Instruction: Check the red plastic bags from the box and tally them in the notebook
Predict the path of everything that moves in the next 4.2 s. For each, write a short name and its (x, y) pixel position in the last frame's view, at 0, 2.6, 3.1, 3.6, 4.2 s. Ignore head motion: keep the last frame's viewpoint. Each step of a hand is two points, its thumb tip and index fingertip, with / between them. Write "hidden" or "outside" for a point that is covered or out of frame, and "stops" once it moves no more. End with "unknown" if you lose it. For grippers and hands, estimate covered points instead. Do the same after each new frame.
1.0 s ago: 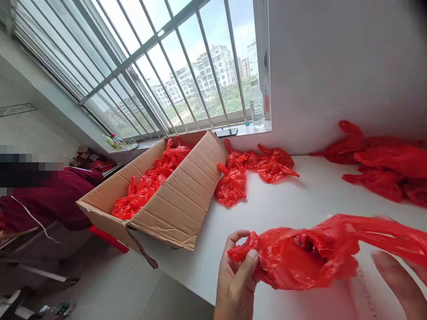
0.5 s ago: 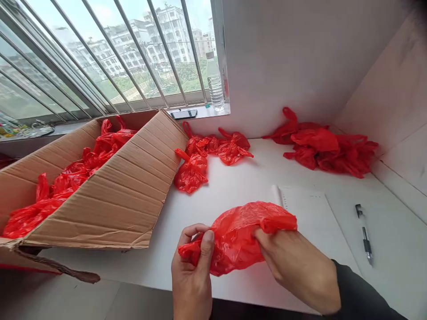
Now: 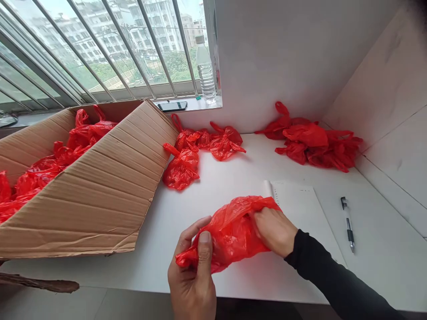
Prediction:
red plastic bag: (230, 233) hidden hidden (209, 234) (219, 219)

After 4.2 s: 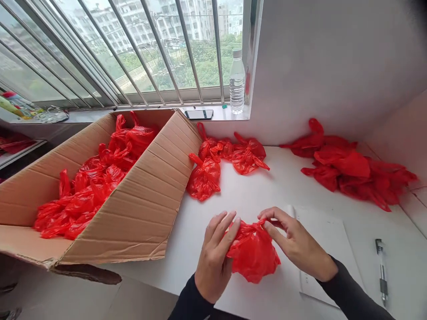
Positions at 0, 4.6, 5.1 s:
red plastic bag: (253, 252) (142, 130) hidden
left hand: (227, 243)/(238, 223) (147, 107)/(143, 103) (216, 137)/(212, 134)

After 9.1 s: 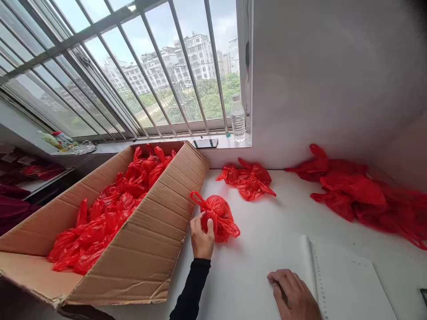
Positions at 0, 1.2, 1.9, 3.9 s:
red plastic bag: (217, 219) (280, 282) (285, 273) (280, 293)
left hand: (213, 218)/(209, 212) (251, 261)/(254, 262) (250, 262)/(248, 250) (238, 269)/(246, 279)
right hand: (274, 282)/(268, 282) (321, 285)/(312, 274) (324, 284)/(325, 280) (302, 319)/(277, 288)

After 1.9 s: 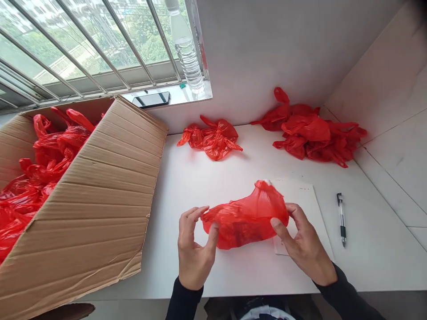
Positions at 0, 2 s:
red plastic bag: (245, 220) (239, 241)
left hand: (213, 222)/(210, 212) (195, 236)/(206, 241)
right hand: (275, 218)/(276, 214) (257, 254)/(236, 237)

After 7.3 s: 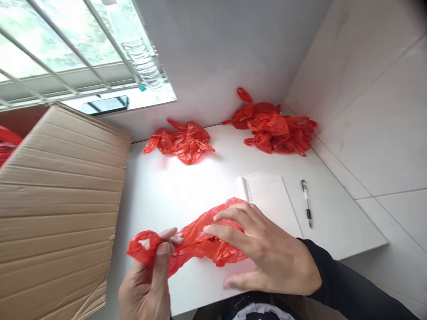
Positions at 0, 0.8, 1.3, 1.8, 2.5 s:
red plastic bag: (208, 238) (197, 274) (194, 282) (204, 278) (210, 262)
left hand: (167, 247)/(168, 237) (215, 278)/(220, 272) (214, 311)/(222, 285) (203, 259)/(201, 242) (167, 271)/(175, 249)

